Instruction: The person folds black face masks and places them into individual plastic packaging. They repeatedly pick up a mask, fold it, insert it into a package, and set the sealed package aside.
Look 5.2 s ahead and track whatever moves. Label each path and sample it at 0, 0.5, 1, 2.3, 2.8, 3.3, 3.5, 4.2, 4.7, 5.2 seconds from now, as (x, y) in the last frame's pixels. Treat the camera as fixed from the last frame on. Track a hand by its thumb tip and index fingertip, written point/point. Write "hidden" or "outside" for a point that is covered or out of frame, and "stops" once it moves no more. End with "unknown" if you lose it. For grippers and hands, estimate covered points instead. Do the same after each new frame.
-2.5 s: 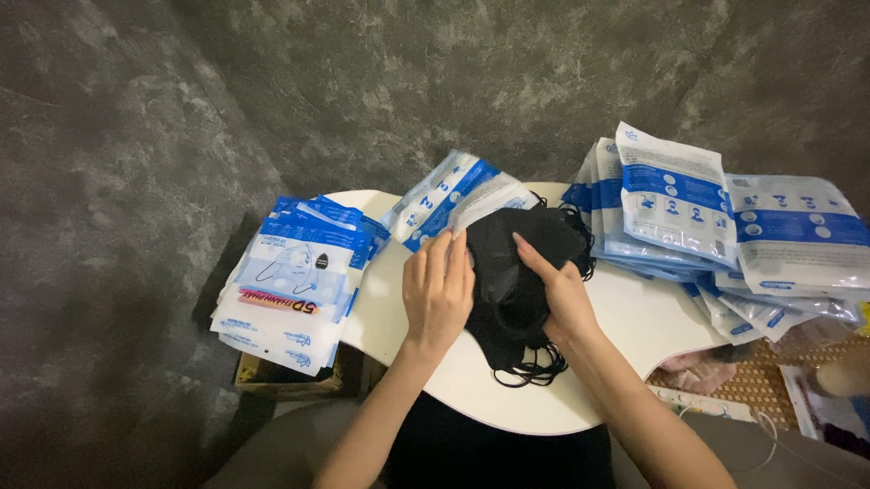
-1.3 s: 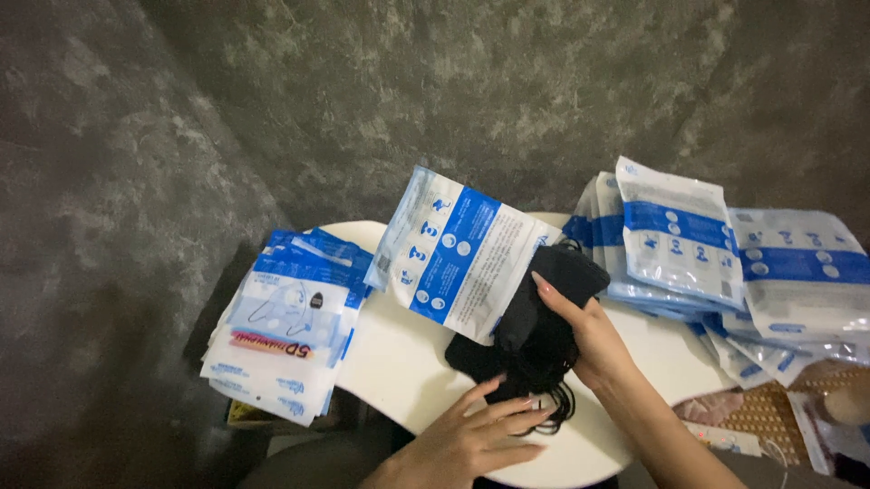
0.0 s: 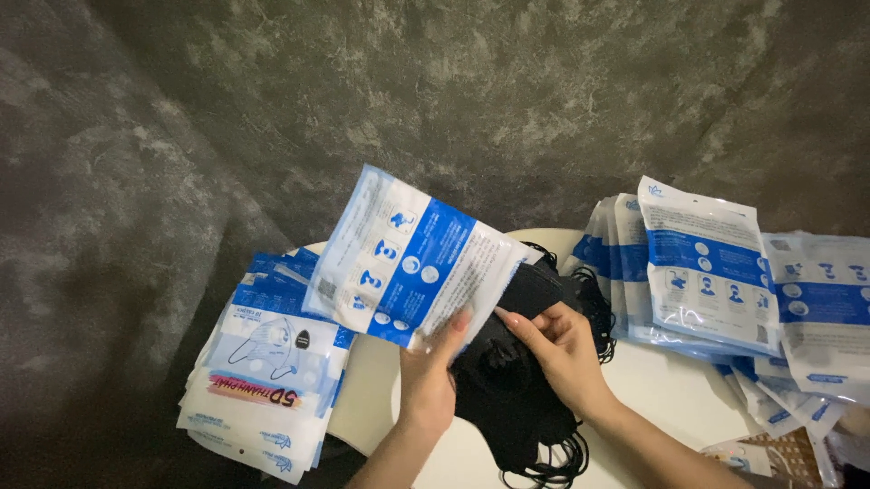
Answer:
blue and white plastic mask package: (419, 265) (409, 264) (428, 271) (442, 283) (426, 280) (417, 279) (416, 277) (436, 288) (419, 281) (478, 311)
folded bundle of black face masks: (510, 326) (498, 307) (507, 304) hidden hidden hidden hidden hidden hidden hidden
left hand: (467, 315)/(443, 279) (456, 312)/(428, 279) (480, 329)/(454, 287) (480, 329)/(462, 294) (449, 315)/(437, 282) (434, 312)/(426, 280) (433, 311)/(429, 277) (468, 327)/(451, 284) (464, 319)/(434, 286) (441, 321)/(419, 315)
right hand: (511, 317)/(536, 339) (507, 311)/(511, 320) (503, 306)/(509, 319) (483, 319)/(476, 318) (480, 337)/(476, 330) (478, 342)/(461, 330) (479, 341)/(459, 335) (462, 325)/(454, 329) (486, 316)/(467, 295) (505, 288)/(489, 288)

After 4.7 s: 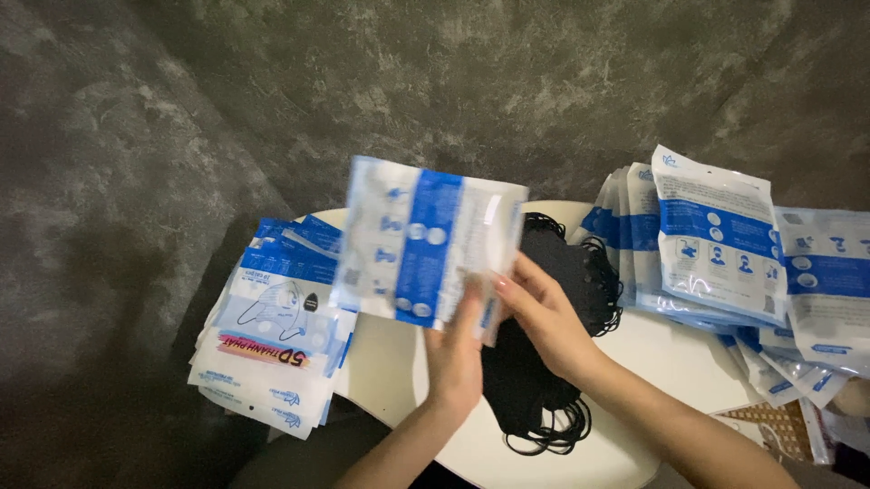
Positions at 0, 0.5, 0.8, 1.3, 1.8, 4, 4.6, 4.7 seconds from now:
blue and white plastic mask package: (428, 247) (491, 278) (489, 309) (503, 313) (502, 311) (859, 276) stops
black face mask: (523, 380) (523, 380) (523, 380) (523, 380) (523, 380) (523, 380) (526, 326) (521, 311)
left hand: (476, 287)/(443, 253) (456, 285)/(433, 278) (462, 235)/(446, 256) (488, 256)/(472, 273) (485, 259)/(473, 274) (475, 324)/(467, 294) (490, 341)/(468, 333) (483, 326)/(469, 320)
right hand: (499, 283)/(478, 262) (520, 255)/(502, 255) (549, 249)/(519, 217) (533, 259)/(531, 262) (533, 270)/(525, 272) (868, 272)/outside (506, 349)/(500, 292) (511, 328)/(509, 299)

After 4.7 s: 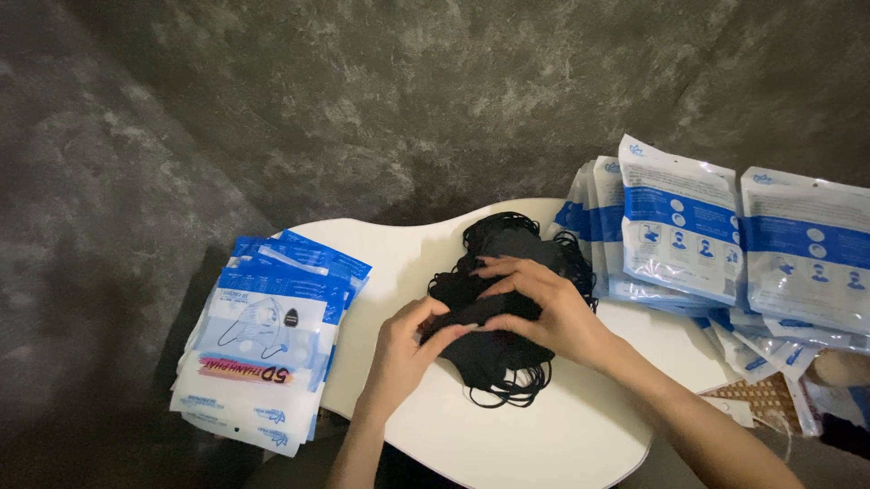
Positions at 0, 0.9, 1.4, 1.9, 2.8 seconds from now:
black face mask: (469, 312) (407, 258) (422, 265) (442, 273) (404, 270)
black face mask: hidden (472, 356) (476, 351) (496, 289) hidden
left hand: (461, 328)/(448, 323) (366, 262)/(365, 253) (382, 260)/(387, 259) (405, 278)/(422, 301) (368, 269)/(363, 254)
right hand: (487, 328)/(483, 299) (473, 371)/(465, 290) (473, 337)/(472, 312) (507, 283)/(512, 283) (479, 346)/(479, 298)

